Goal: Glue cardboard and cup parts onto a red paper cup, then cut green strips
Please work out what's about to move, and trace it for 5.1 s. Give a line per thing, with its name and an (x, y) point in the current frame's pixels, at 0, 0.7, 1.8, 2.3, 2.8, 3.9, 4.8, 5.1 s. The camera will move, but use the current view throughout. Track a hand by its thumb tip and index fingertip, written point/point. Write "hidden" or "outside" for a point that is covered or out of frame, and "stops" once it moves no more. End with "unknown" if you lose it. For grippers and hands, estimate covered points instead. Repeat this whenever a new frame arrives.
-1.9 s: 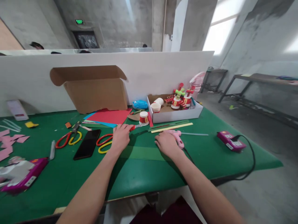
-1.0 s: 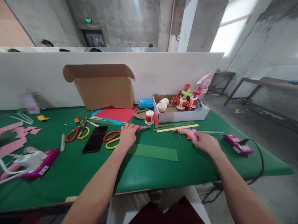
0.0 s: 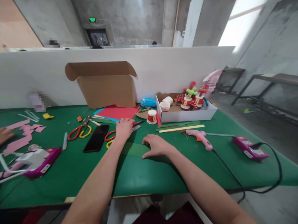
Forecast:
red-handled scissors: (113, 134) (122, 131) (125, 123) (127, 124) (129, 124) (132, 122) (124, 126) (124, 126)
yellow-handled scissors: (110, 144) (110, 144) (110, 144) (124, 139) (139, 134) stops
left hand: (132, 124)/(135, 123) (138, 151)/(140, 146) (125, 126)/(123, 124) (128, 136)/(128, 134) (127, 126)/(129, 124) (130, 124)/(131, 124) (137, 120)/(140, 114) unknown
right hand: (142, 160)/(144, 146) (150, 133)/(153, 134) (148, 139)/(148, 142) stops

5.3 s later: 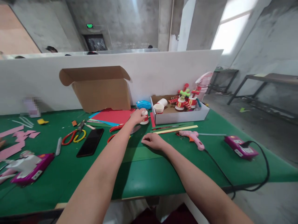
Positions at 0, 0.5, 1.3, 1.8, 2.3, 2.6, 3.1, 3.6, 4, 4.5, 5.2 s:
wide green paper strip: (143, 153) (143, 153) (143, 153) (143, 153) (145, 147) (143, 134) (140, 129) (140, 133) (141, 133) (143, 128) (152, 123)
wide green paper strip: hidden hidden hidden hidden hidden (141, 151) (136, 151) (136, 151) (136, 151) (144, 134) (148, 134)
left hand: (146, 117)/(146, 111) (145, 119)/(145, 109) (125, 138)/(126, 134) (130, 142)/(130, 139) (135, 153)/(136, 149) (133, 137)/(133, 140) (126, 129)/(128, 131) (128, 131)/(130, 132) (129, 132)/(130, 133) (127, 128)/(130, 128) (131, 126)/(134, 129)

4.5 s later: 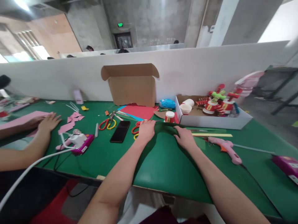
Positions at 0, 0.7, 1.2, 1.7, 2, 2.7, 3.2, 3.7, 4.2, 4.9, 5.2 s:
wide green paper strip: (165, 128) (174, 124) (168, 124) (166, 140) (167, 140) (169, 143) (165, 145) (165, 145) (166, 145) (169, 146) (168, 146)
wide green paper strip: (168, 134) (172, 135) (178, 138) (198, 142) (170, 129) stops
left hand: (153, 125)/(154, 126) (156, 124)/(159, 127) (156, 124)/(158, 127) (161, 135)/(161, 138) (157, 133)/(158, 137) (153, 137)/(156, 139) (150, 141)/(154, 142) (159, 139)/(159, 139) (157, 147)/(162, 145) (165, 144)/(165, 143) (163, 144)/(166, 141)
right hand: (175, 135)/(173, 129) (169, 136)/(169, 134) (183, 124)/(185, 116) (168, 147)/(166, 133) (181, 140)/(173, 134) (185, 139)/(182, 136) (175, 137)/(175, 138) (170, 151)/(168, 141) (169, 150)/(169, 142) (171, 147)/(170, 144) (172, 145)/(170, 146)

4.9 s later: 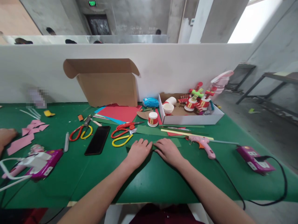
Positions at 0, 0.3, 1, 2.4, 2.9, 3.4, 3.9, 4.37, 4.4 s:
left hand: (148, 148)/(149, 146) (147, 148)/(149, 144) (136, 145)/(136, 148) (146, 147)/(145, 150) (146, 145)/(143, 148) stops
right hand: (155, 150)/(153, 146) (155, 148)/(154, 148) (165, 145)/(163, 148) (157, 147)/(156, 149) (157, 145)/(159, 148) (157, 144)/(159, 146) stops

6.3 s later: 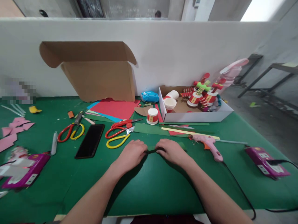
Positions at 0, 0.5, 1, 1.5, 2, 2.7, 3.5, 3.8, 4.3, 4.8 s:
left hand: (144, 151)/(144, 154) (144, 148)/(142, 151) (143, 147)/(142, 151) (141, 147)/(142, 150) (139, 151)/(137, 153) (128, 153)/(124, 157) (124, 153)/(119, 159) (124, 155)/(118, 160) (125, 153)/(118, 160) (124, 153)/(120, 159)
right hand: (157, 151)/(155, 151) (155, 147)/(157, 149) (155, 146)/(158, 147) (155, 146)/(157, 146) (170, 147)/(172, 150) (178, 147)/(178, 149) (178, 148)/(181, 152) (179, 150)/(183, 155) stops

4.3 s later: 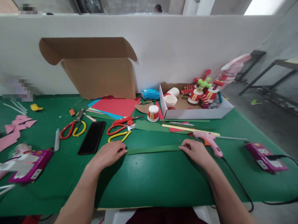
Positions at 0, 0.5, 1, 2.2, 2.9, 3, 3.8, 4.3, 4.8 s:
left hand: (127, 149)/(119, 156) (126, 149)/(122, 155) (125, 147)/(122, 154) (125, 147)/(124, 152) (121, 147)/(143, 146) (122, 147)/(143, 147) (125, 148)/(144, 147) stops
right hand: (180, 146)/(183, 150) (180, 146)/(184, 150) (180, 146)/(184, 150) (180, 144)/(184, 148) (180, 144)/(183, 148) (180, 144)/(183, 148) (180, 144)/(184, 148) (164, 157)/(158, 148) (143, 178)/(144, 154)

